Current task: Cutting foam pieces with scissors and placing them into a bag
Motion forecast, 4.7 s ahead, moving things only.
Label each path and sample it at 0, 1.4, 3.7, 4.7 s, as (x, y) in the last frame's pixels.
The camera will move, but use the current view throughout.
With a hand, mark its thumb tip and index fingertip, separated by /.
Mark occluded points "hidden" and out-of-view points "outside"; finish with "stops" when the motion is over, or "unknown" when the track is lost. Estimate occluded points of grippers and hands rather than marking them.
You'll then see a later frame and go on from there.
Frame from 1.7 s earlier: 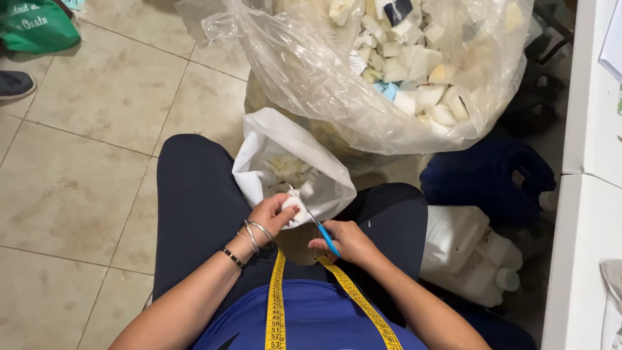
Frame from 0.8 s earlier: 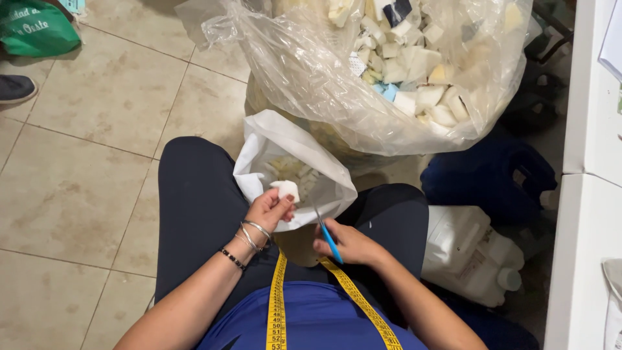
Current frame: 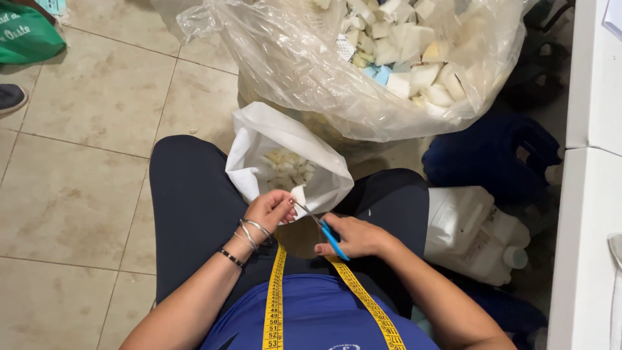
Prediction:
blue-handled scissors: (322, 226) (422, 52) (326, 210) (312, 217)
left hand: (292, 200)/(295, 203) (294, 206)/(268, 164) (287, 196)/(288, 181) (294, 194)/(285, 183)
right hand: (314, 251)/(323, 231) (425, 84)/(446, 38) (325, 229)/(328, 220) (301, 232)/(306, 223)

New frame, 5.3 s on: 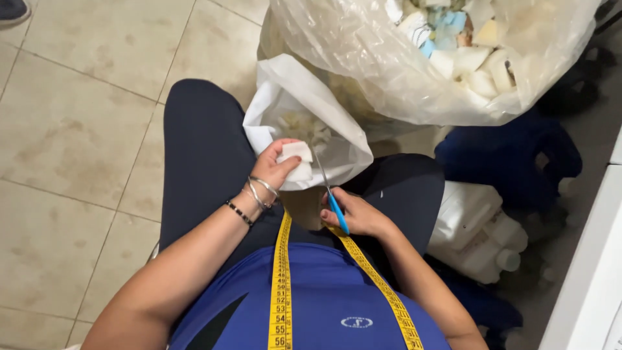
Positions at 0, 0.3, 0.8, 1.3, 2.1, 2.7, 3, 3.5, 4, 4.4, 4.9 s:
blue-handled scissors: (330, 195) (325, 195) (337, 188) (334, 197) (345, 183) (347, 161) (345, 166) (330, 200) (333, 191) (323, 199) (326, 199)
flat white foam piece: (296, 158) (305, 174) (298, 164) (303, 188) (315, 168) (321, 175) (319, 174) (310, 153) (304, 155) (314, 166) (305, 153)
left hand: (302, 157)/(297, 141) (312, 173)/(299, 159) (304, 159)/(297, 149) (313, 181)/(295, 156) (305, 168)/(308, 159) (315, 166)/(308, 152) (318, 173)/(319, 166) (304, 155)/(302, 148) (304, 158)/(302, 150) (313, 171)/(308, 160) (307, 159)/(302, 145)
right hand: (318, 214)/(322, 201) (311, 217)/(320, 199) (327, 201)/(328, 206) (325, 220)/(338, 196) (326, 177)/(325, 165) (325, 175)/(330, 162) (324, 179)/(330, 166) (315, 220)/(321, 200) (320, 208)/(325, 204) (310, 216)/(314, 203) (316, 212)/(314, 213)

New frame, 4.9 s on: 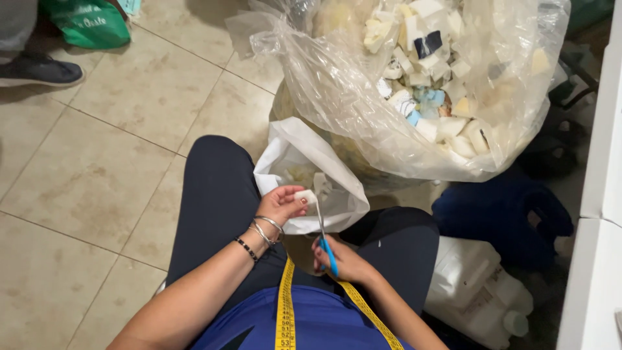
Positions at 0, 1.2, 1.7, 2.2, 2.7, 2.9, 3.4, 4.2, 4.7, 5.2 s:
blue-handled scissors: (324, 239) (457, 129) (430, 84) (494, 121) (367, 217) (334, 243) (318, 233) (327, 232) (330, 232) (327, 223)
white foam block: hidden hidden hidden (459, 44) (303, 192) (295, 192) (302, 198) (308, 199) (301, 195) (307, 194)
left hand: (307, 201)/(303, 190) (313, 209)/(311, 199) (314, 207)/(314, 202) (313, 200)/(313, 195) (313, 200)/(304, 194) (303, 197)/(296, 186) (314, 202)/(302, 194) (313, 203)/(304, 191) (308, 198)/(301, 181) (309, 200)/(301, 186)
right hand: (314, 250)/(312, 253) (432, 162)/(456, 139) (422, 108)/(453, 86) (465, 149)/(496, 158) unknown

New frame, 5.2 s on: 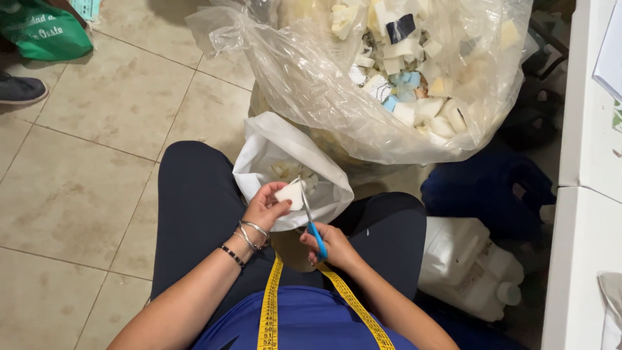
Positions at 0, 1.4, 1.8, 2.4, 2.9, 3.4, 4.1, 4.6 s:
blue-handled scissors: (311, 223) (304, 231) (308, 224) (311, 222) (307, 228) (400, 185) (430, 130) (452, 90)
left hand: (291, 202)/(283, 188) (293, 204)/(286, 193) (295, 201)/(285, 185) (291, 202)/(284, 189) (290, 204)/(277, 193) (293, 204)/(282, 188) (301, 209)/(297, 196) (299, 205)/(294, 192)
right hand: (300, 239)/(304, 244) (293, 247)/(298, 248) (298, 240)/(302, 245) (299, 241)/(302, 242) (298, 246)/(305, 249) (379, 199)/(393, 173) (395, 93)/(416, 66) (434, 118)/(474, 114)

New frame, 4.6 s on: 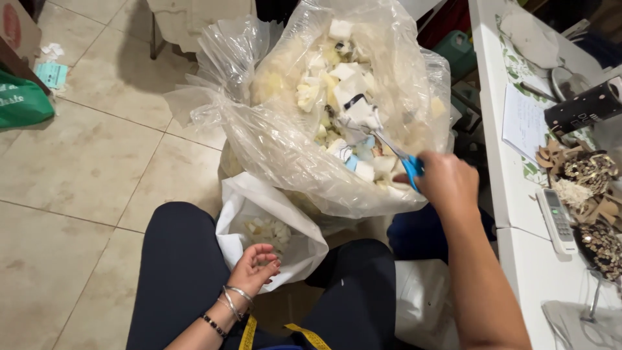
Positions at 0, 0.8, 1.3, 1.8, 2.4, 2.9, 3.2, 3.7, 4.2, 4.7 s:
blue-handled scissors: (401, 157) (338, 242) (304, 289) (288, 282) (291, 284) (295, 281) (288, 288) (290, 281) (288, 284) (286, 284)
white fabric-covered foam scrap: (361, 114) (267, 251) (257, 251) (265, 266) (270, 269) (260, 261) (265, 264) stops
left hand: (277, 263)/(271, 251) (275, 256)/(267, 239) (263, 252)/(255, 236) (274, 261)/(266, 254) (277, 267)/(269, 256) (268, 255)/(260, 245) (271, 258)/(264, 250) (269, 258)/(267, 255) stops

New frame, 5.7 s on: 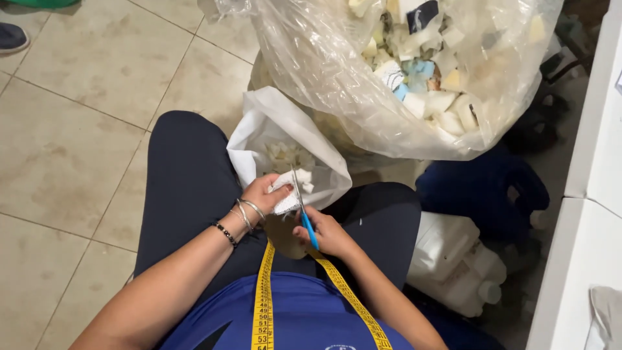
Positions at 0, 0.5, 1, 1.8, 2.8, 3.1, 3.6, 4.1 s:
white fabric-covered foam scrap: (291, 190) (293, 191) (292, 197) (275, 178) (289, 192) stops
left hand: (293, 190)/(290, 183) (290, 190)/(292, 180) (291, 199)/(291, 189) (279, 170)/(273, 164) (291, 188)/(286, 179) stops

